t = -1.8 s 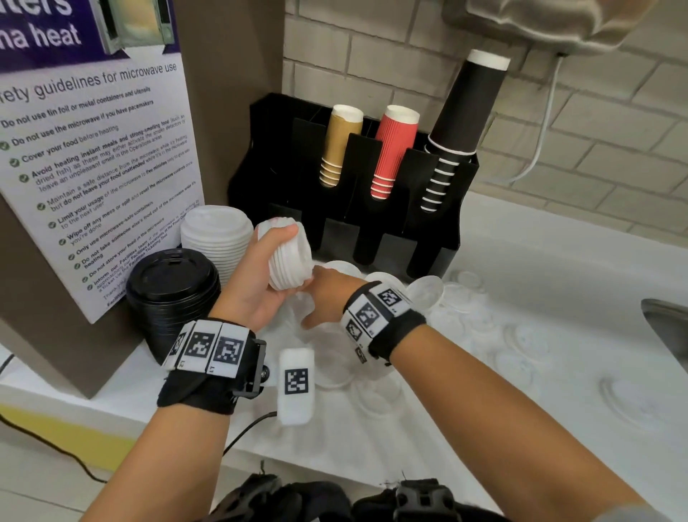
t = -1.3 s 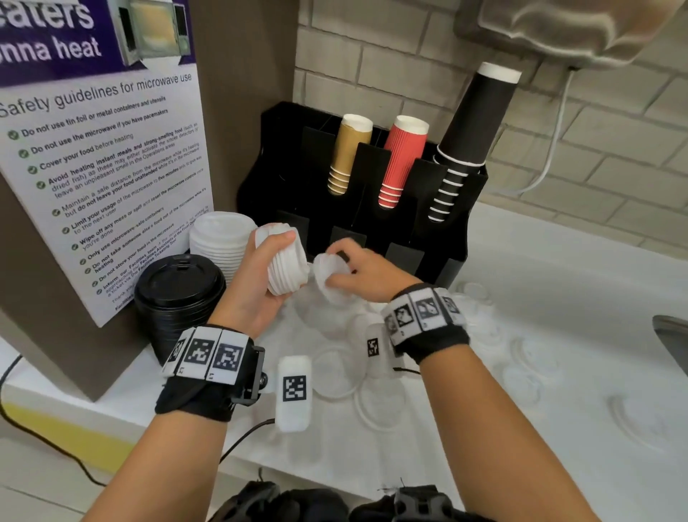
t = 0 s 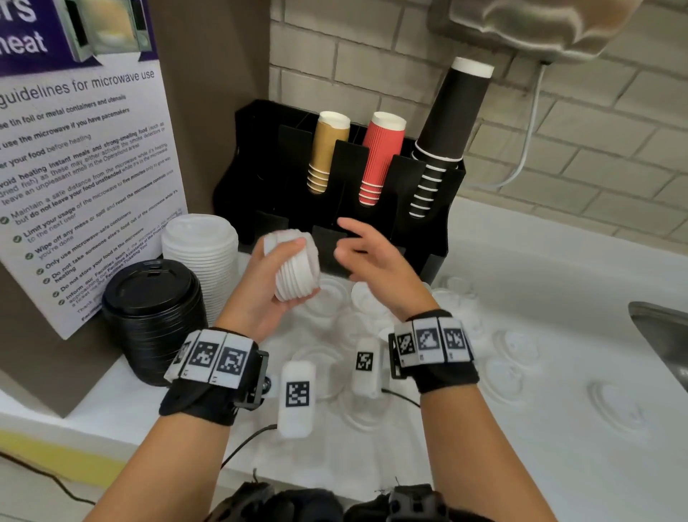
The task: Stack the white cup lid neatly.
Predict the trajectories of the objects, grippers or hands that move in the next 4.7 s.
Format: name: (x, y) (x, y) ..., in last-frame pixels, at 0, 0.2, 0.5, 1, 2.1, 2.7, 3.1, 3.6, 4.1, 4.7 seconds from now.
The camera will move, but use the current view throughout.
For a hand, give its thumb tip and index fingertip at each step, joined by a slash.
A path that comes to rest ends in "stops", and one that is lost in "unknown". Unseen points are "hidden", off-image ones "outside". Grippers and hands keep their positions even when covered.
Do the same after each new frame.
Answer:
short stack of white lids: (292, 265) (263, 246) (255, 248) (257, 247) (266, 246) (263, 238) (277, 253) (289, 260) (279, 258) (274, 259)
white cup lid: hidden hidden hidden (283, 292) hidden (282, 292) (326, 231) (308, 255) hidden hidden
white cup lid: (326, 298) (326, 298) (326, 298) (326, 298) (326, 298) (326, 298) (326, 298) (326, 298) (326, 298) (335, 223)
left hand: (301, 240)/(297, 233) (268, 216)/(263, 212) (262, 220)/(257, 214) (264, 218)/(260, 212) (273, 223)/(267, 212) (272, 214)/(261, 205) (287, 231)/(277, 218) (305, 236)/(294, 229) (285, 239)/(280, 226) (281, 239)/(275, 226)
right hand: (336, 250)/(336, 220) (314, 255)/(311, 239) (274, 303)/(275, 271) (299, 246)/(298, 220) (298, 235)/(292, 227) (282, 306)/(278, 271) (329, 222)/(320, 205) (315, 269)/(307, 225) (307, 280)/(312, 252) (318, 236)/(343, 215)

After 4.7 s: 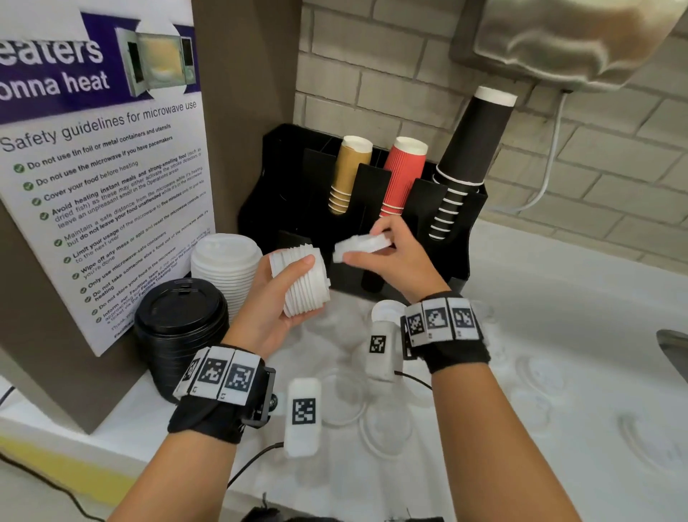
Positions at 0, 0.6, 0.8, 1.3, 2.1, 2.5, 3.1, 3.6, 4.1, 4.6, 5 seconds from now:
short stack of white lids: (300, 280) (303, 280) (305, 280) (306, 281) (301, 290) (304, 292) (330, 310) (322, 343) stops
white cup lid: (362, 246) (329, 273) (330, 275) (331, 276) hidden hidden hidden hidden hidden hidden hidden
white cup lid: (341, 396) (341, 396) (341, 396) (341, 396) (325, 382) (360, 259) (348, 297) hidden hidden hidden hidden
white cup lid: hidden hidden hidden hidden hidden hidden (375, 364) (377, 361) (379, 358) (374, 339) (378, 318)
left hand: (309, 261)/(301, 247) (312, 260)/(309, 250) (324, 260)/(313, 251) (320, 269)/(314, 250) (311, 280)/(301, 258) (314, 281)/(305, 259) (324, 277)/(340, 276) (312, 310)/(325, 324) (339, 324)/(326, 290) (331, 367)/(317, 315) (338, 366)/(319, 303)
right hand: (344, 258)/(368, 238) (324, 290)/(334, 241) (324, 291)/(331, 245) (330, 296)/(339, 249) (331, 416)/(311, 356) (351, 269)/(379, 253) (335, 306)/(350, 266) (313, 355)/(325, 307) (369, 346)/(370, 320) (371, 353)/(365, 321) (370, 309)/(373, 287)

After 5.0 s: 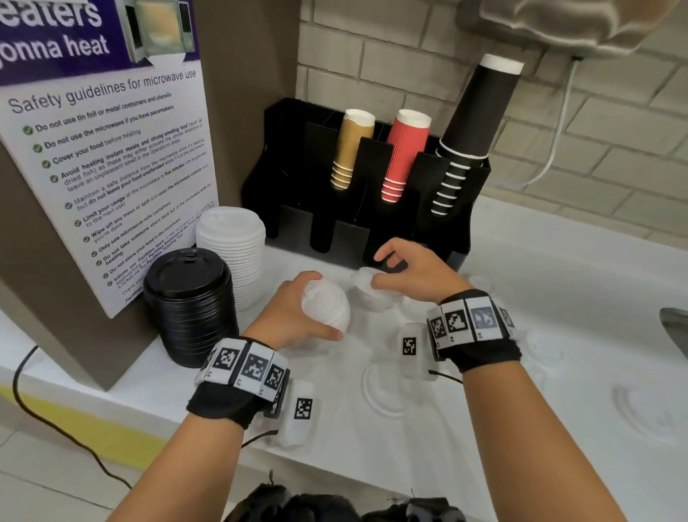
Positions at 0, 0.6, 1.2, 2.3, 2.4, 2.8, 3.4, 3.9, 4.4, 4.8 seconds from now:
white cup lid: (376, 288) (360, 288) (327, 300) hidden hidden hidden hidden hidden hidden hidden
white cup lid: (388, 390) (388, 390) hidden (377, 374) (377, 360) (339, 295) (326, 299) hidden hidden hidden
white cup lid: (382, 296) (382, 296) (382, 296) (382, 296) (382, 296) (377, 293) (371, 289) (368, 287) (378, 258) (334, 293)
left hand: (338, 335)/(320, 275) (343, 335)/(322, 263) (329, 337)/(306, 266) (338, 335)/(319, 279) (335, 334)/(316, 277) (334, 332)/(309, 272) (332, 333)/(311, 272) (334, 327)/(321, 284) (334, 327)/(319, 278) (335, 327)/(309, 271)
right hand: (369, 280)/(372, 260) (356, 284)/(359, 265) (321, 315)/(315, 287) (377, 397)/(367, 356) (374, 382)/(366, 343) (333, 299)/(334, 271) (317, 315)/(315, 285) (363, 302)/(367, 279) (357, 272)/(386, 246) (329, 314)/(353, 278)

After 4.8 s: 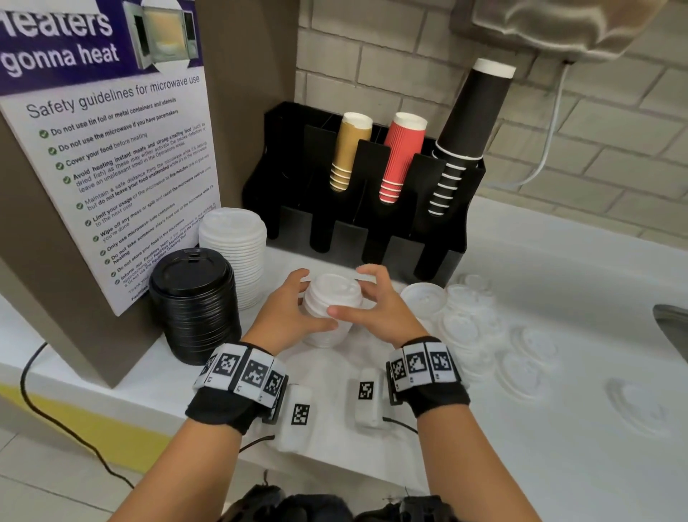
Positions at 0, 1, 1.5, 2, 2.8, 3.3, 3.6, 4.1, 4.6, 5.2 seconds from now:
short stack of white lids: (330, 311) (333, 310) (344, 310) (342, 304) (349, 306) (353, 305) stops
white cup lid: (424, 299) (418, 292) (415, 289) (360, 283) (354, 292) hidden hidden hidden hidden hidden
white cup lid: hidden (407, 330) (407, 330) hidden hidden (400, 330) (402, 330) (383, 273) (361, 287) hidden
left hand: (335, 324)/(310, 270) (338, 324)/(333, 279) (353, 322)/(346, 280) (360, 317)/(352, 277) (363, 323)/(351, 272) (365, 321)/(351, 272) (360, 322)/(351, 274) (363, 320)/(352, 276) stops
right hand: (329, 311)/(352, 276) (405, 279)/(410, 272) (416, 280)/(435, 279) (361, 294)/(363, 263) (341, 303)/(340, 276) (389, 353)/(390, 307) (397, 352)/(387, 321) (371, 269)/(401, 275) (345, 290)/(351, 272) (425, 297)/(439, 280)

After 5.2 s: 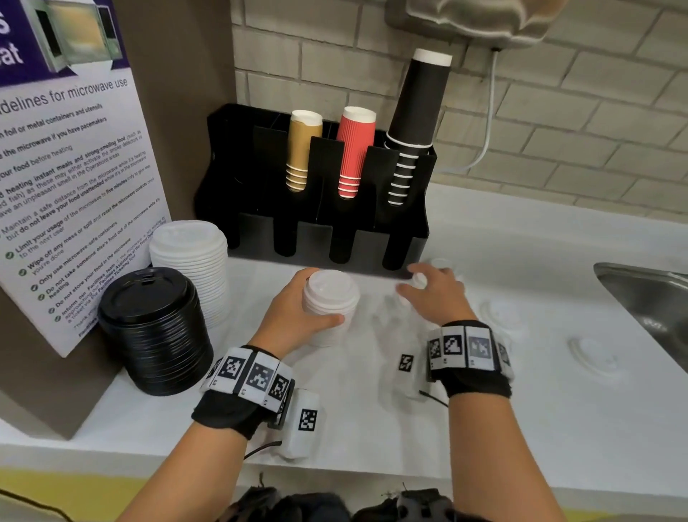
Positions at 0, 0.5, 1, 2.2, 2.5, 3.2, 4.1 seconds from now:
short stack of white lids: (330, 303) (355, 305) (362, 302) stops
white cup lid: (436, 310) (435, 309) (380, 277) hidden hidden hidden hidden
white cup lid: hidden hidden hidden hidden (437, 334) (397, 278) (364, 286)
left hand: (341, 317)/(325, 273) (365, 321)/(349, 277) (376, 320)/(356, 274) (377, 320)/(356, 275) (382, 307)/(355, 259) (378, 317)/(344, 260) (380, 313)/(359, 271)
right hand: (396, 286)/(408, 267) (431, 321)/(432, 293) (369, 288)/(368, 266) (419, 299)/(421, 290) (442, 349)/(440, 316) (394, 280)/(392, 263) (377, 261)/(374, 252)

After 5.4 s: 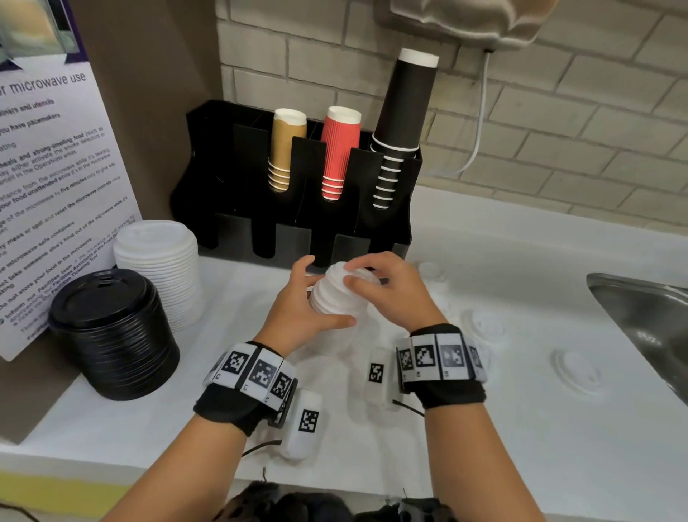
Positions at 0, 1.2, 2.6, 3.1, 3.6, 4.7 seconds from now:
white cup lid: hidden (420, 351) (345, 286) hidden hidden hidden
white cup lid: (417, 289) (417, 289) (417, 289) (408, 286) (403, 278) (343, 283)
left hand: (353, 321)/(316, 256) (353, 314)/(336, 273) (356, 313)/(340, 268) (351, 310)/(333, 271) (352, 310)/(332, 269) (358, 311)/(341, 265)
right hand: (345, 278)/(344, 267) (405, 350)/(400, 321) (330, 296)/(329, 277) (407, 286)/(412, 267) (397, 276)/(402, 267) (334, 293)/(339, 266)

